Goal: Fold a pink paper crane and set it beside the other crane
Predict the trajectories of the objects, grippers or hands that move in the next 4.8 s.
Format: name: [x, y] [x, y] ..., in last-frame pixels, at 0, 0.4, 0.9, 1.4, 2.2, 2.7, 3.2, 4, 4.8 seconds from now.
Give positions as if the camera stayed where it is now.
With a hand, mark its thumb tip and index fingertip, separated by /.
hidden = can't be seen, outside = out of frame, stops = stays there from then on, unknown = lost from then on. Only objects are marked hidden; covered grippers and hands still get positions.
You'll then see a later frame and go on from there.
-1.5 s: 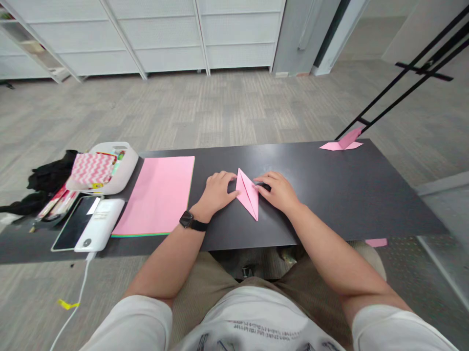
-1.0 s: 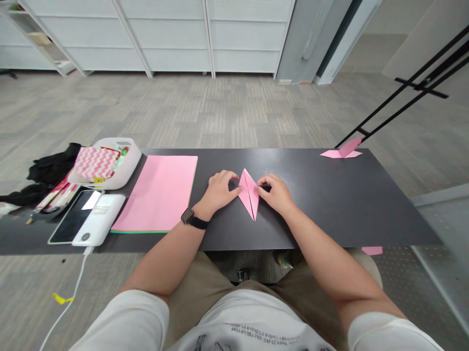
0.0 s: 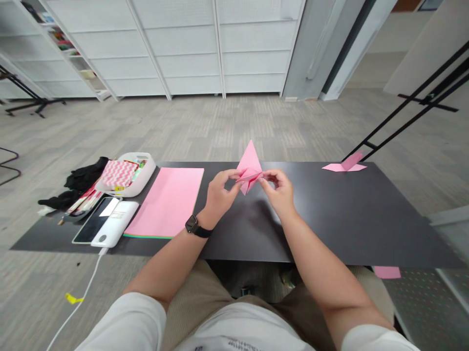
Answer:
partly folded pink paper crane: [250, 169] [256, 166] [252, 172] [250, 167] [245, 165] [248, 171] [247, 174] [250, 178] [249, 182]
left hand: [242, 181]/[241, 175] [249, 178]/[247, 179] [246, 179]/[245, 182] [245, 177]/[244, 180] [237, 171]/[238, 173] [245, 176]/[244, 178] [250, 183]/[248, 176] [247, 179]/[247, 178] [250, 178]/[247, 178]
right hand: [260, 179]/[262, 176] [263, 175]/[265, 173] [259, 180]/[258, 181] [255, 179]/[255, 179] [254, 183]/[248, 174] [254, 182]/[251, 177] [253, 184]/[250, 177] [255, 182]/[257, 170] [249, 183]/[255, 182]

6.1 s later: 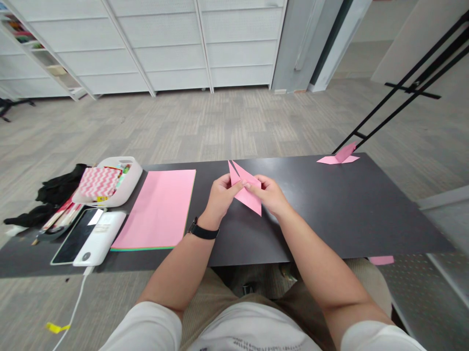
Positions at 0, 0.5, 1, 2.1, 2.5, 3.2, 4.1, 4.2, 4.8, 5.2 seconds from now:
partly folded pink paper crane: [245, 187] [246, 190] [245, 190] [245, 195] [248, 188] [248, 190] [250, 196] [252, 197] [245, 187] [239, 183]
left hand: [247, 182]/[243, 179] [246, 182]/[243, 183] [241, 180]/[240, 179] [228, 172]/[230, 174] [248, 183]/[245, 180] [247, 184]/[244, 181] [253, 187]/[250, 187] [253, 188]/[250, 188] [247, 183]/[243, 180] [243, 181]/[237, 175]
right hand: [244, 187]/[248, 188] [244, 188]/[249, 190] [244, 189]/[251, 193] [243, 192]/[252, 197] [249, 186]/[254, 191] [246, 187]/[251, 191] [250, 182]/[256, 187] [252, 180]/[258, 186] [245, 186]/[256, 190] [240, 197]/[245, 193]

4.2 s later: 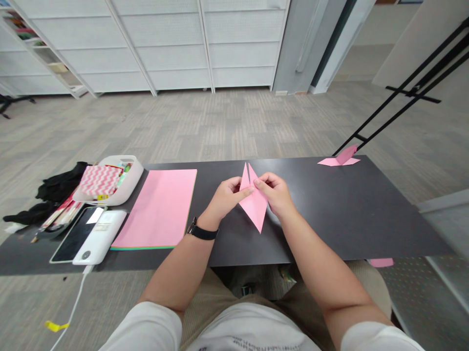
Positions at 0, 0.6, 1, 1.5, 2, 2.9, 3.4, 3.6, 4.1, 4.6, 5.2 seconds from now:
partly folded pink paper crane: [254, 198] [246, 188] [241, 183] [237, 180] [251, 198] [251, 204] [250, 209] stops
left hand: [255, 189]/[252, 188] [248, 183]/[244, 180] [245, 181]/[238, 175] [240, 176]/[233, 171] [249, 195]/[244, 185] [248, 207]/[251, 198] [248, 216]/[251, 197] [248, 216]/[252, 194] [249, 216]/[252, 191] stops
right hand: [254, 181]/[259, 186] [247, 186]/[257, 191] [241, 197]/[246, 194] [241, 200]/[249, 196] [254, 193]/[255, 183] [256, 202]/[250, 189] [255, 207]/[246, 194] [255, 207]/[246, 193] [255, 207]/[246, 193] [254, 206]/[247, 193] [257, 210]/[250, 203]

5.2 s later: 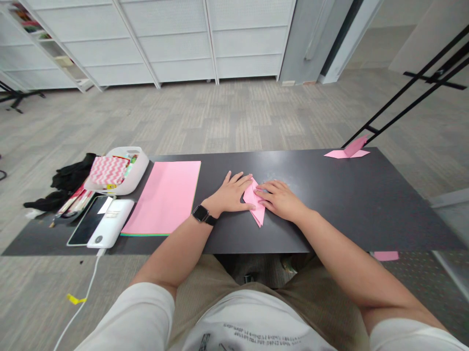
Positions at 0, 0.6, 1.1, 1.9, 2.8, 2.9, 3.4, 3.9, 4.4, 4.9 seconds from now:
left hand: [255, 208]/[255, 181] [255, 213]/[256, 180] [251, 206]/[254, 199] [249, 192]/[251, 190] [248, 192]/[244, 193] [247, 192]/[245, 190] [250, 193]/[254, 188] [249, 193]/[252, 186] [249, 193]/[252, 182] [254, 194]/[253, 183]
right hand: [259, 201]/[252, 194] [257, 214]/[252, 191] [269, 201]/[255, 194] [262, 194]/[262, 196] [261, 190]/[265, 192] [261, 190]/[265, 191] [260, 190]/[257, 187] [261, 191]/[257, 188] [260, 192]/[257, 187] [264, 188]/[261, 186]

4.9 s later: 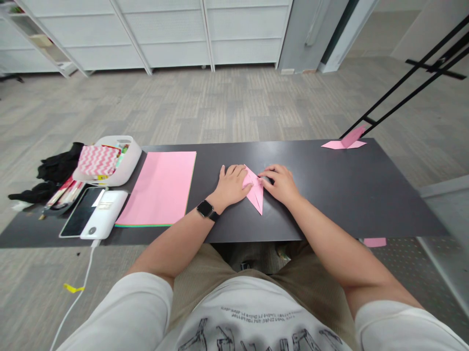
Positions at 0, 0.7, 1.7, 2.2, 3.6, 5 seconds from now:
left hand: [251, 185]/[250, 174] [250, 182]/[250, 172] [240, 181]/[249, 170] [248, 184]/[251, 168] [249, 186]/[248, 164] [243, 183]/[244, 172]

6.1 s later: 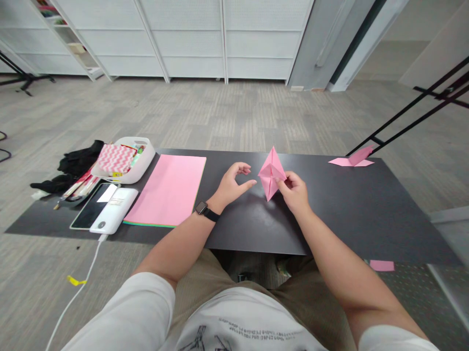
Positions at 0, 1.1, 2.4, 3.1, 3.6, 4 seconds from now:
partly folded pink paper crane: [272, 174] [259, 182] [256, 181] [256, 184] stops
left hand: [255, 181]/[250, 170] [256, 184]/[259, 173] [250, 187]/[251, 190] [248, 190]/[248, 191] [252, 192]/[251, 192] [254, 191]/[250, 191]
right hand: [275, 179]/[276, 181] [269, 189]/[258, 179] [267, 189]/[261, 185] [265, 192]/[264, 192] stops

